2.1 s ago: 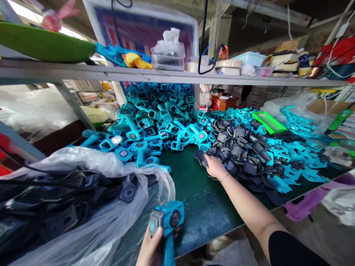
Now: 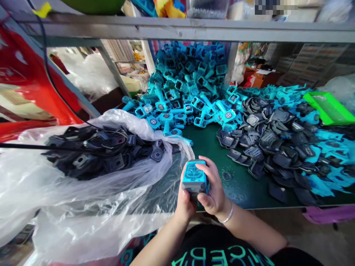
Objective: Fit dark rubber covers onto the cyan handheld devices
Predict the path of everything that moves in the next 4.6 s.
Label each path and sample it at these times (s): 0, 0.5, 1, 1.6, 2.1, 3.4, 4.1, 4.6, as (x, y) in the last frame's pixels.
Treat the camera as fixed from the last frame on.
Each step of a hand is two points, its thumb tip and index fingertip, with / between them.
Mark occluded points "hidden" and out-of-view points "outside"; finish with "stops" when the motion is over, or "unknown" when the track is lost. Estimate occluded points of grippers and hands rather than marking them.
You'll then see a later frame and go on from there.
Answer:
cyan handheld device: (200, 121) (200, 121) (184, 140) (144, 197) (166, 182) (184, 187) (183, 187) (189, 175)
dark rubber cover with hole: hidden hidden hidden (152, 154) (184, 173) (177, 181) hidden hidden
dark rubber cover: hidden hidden hidden hidden hidden (226, 136) (195, 183) (193, 187)
right hand: (199, 203)/(196, 166) (202, 133)/(203, 124) (181, 141)/(184, 135) (153, 158)/(149, 149) (178, 189)/(176, 165) (223, 144)/(220, 142) (192, 197)/(189, 172) (190, 194)/(186, 174)

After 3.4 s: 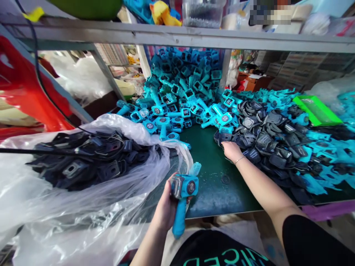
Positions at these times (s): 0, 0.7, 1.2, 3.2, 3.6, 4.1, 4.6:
cyan handheld device: (184, 192) (183, 193) (189, 180) hidden hidden hidden hidden
dark rubber cover: (224, 139) (196, 188) (194, 192) hidden hidden hidden hidden
cyan handheld device: hidden hidden hidden (199, 145) (162, 204) (137, 239) (135, 214)
dark rubber cover with hole: hidden hidden hidden hidden hidden (144, 167) (160, 169)
left hand: (170, 181)/(177, 174) (174, 178)/(186, 178) (180, 184)/(182, 168) (140, 200)/(143, 179) (159, 197)/(170, 181) (120, 233)/(135, 222) (119, 209)/(130, 203)
right hand: (222, 147)/(219, 145) (194, 202)/(190, 177) (191, 200)/(187, 180) (207, 154)/(199, 132) (181, 211)/(152, 185) (137, 179)/(135, 173) (150, 175)/(151, 166)

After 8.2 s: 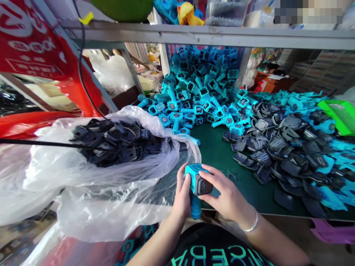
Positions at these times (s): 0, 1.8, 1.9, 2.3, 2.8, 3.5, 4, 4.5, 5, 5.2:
cyan handheld device: hidden (172, 177) (169, 182) (154, 189) (147, 179) (156, 193) (155, 192) (190, 180) (194, 173) (193, 171)
dark rubber cover with hole: hidden hidden hidden hidden hidden hidden (164, 147) (203, 178) stops
left hand: (189, 174)/(188, 165) (150, 187)/(176, 164) (140, 192)/(172, 166) (137, 185)/(149, 171) (135, 180)/(142, 177) (151, 192)/(154, 179) (141, 186)/(151, 180) (181, 166)/(191, 166) (186, 166)/(187, 161) (193, 176)/(188, 160)
right hand: (202, 194)/(199, 172) (179, 191)/(175, 191) (177, 195)/(172, 198) (167, 185)/(168, 185) (160, 181)/(159, 177) (160, 185)/(155, 170) (166, 150)/(160, 141) (195, 191)/(198, 166) (200, 185)/(202, 164) (199, 189)/(201, 166)

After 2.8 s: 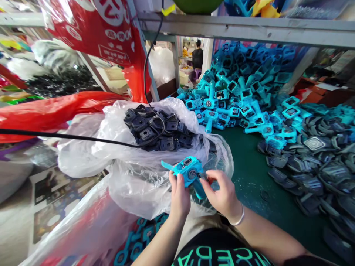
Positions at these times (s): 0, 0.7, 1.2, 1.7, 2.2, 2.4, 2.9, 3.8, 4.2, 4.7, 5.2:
cyan handheld device: (189, 173) (195, 190) (192, 187) (231, 187) (236, 181) (237, 179) (242, 181) (236, 184) (230, 188) (239, 183) (248, 188)
dark rubber cover with hole: hidden hidden (200, 144) (251, 191) (250, 188) (247, 189) (240, 189) (222, 175) hidden hidden hidden
dark rubber cover: hidden hidden hidden hidden hidden hidden hidden (257, 183) (255, 189) (247, 198) (249, 206)
left hand: (179, 171)/(179, 169) (191, 187)/(189, 174) (182, 179)/(186, 174) (224, 170)/(229, 171) (227, 170)/(222, 165) (239, 185)/(225, 164) (232, 188)/(230, 171) (223, 168)/(234, 172) (223, 168)/(240, 180) (241, 189)/(231, 170) (237, 201)/(234, 171)
right hand: (203, 179)/(203, 175) (202, 184)/(196, 167) (202, 148)/(197, 137) (239, 202)/(248, 176) (242, 196)/(253, 175) (244, 201)/(256, 178) (257, 203)/(245, 172) (258, 182)/(253, 171) (249, 199)/(258, 177) (244, 206)/(254, 186) (260, 226)/(260, 186)

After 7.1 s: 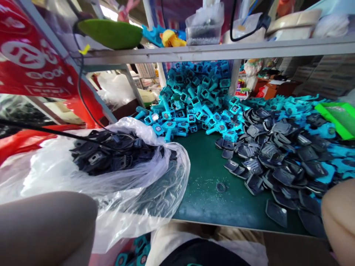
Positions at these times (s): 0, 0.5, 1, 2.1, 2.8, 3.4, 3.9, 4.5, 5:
cyan handheld device: hidden hidden (212, 115) (93, 205) (123, 180) (158, 177) (161, 179) (175, 187) (184, 190)
dark rubber cover with hole: hidden hidden hidden hidden (174, 157) (187, 170) (187, 172) (190, 176) (189, 171)

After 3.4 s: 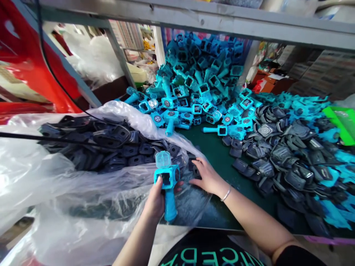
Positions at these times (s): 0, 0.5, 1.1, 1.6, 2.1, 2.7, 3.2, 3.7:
cyan handheld device: (168, 183) (173, 187) (198, 202) (210, 206) (215, 207) (187, 193) (192, 189) (203, 184)
dark rubber cover with hole: (195, 170) (204, 178) (215, 188) (213, 182) (217, 182) hidden hidden hidden
dark rubber cover: hidden hidden hidden hidden hidden (235, 153) (236, 155) (213, 185)
left hand: (163, 173)/(173, 174) (164, 173)/(182, 175) (185, 187)/(207, 180) (201, 225)/(205, 177) (209, 223)/(211, 179) (172, 189)/(183, 183) (181, 176)/(195, 176) (201, 173)/(200, 167)
right hand: (193, 180)/(191, 164) (197, 190)/(198, 166) (217, 218)/(204, 180) (203, 248)/(215, 176) (206, 238)/(216, 181) (231, 152)/(230, 154) (236, 158)/(233, 155) (211, 192)/(211, 173)

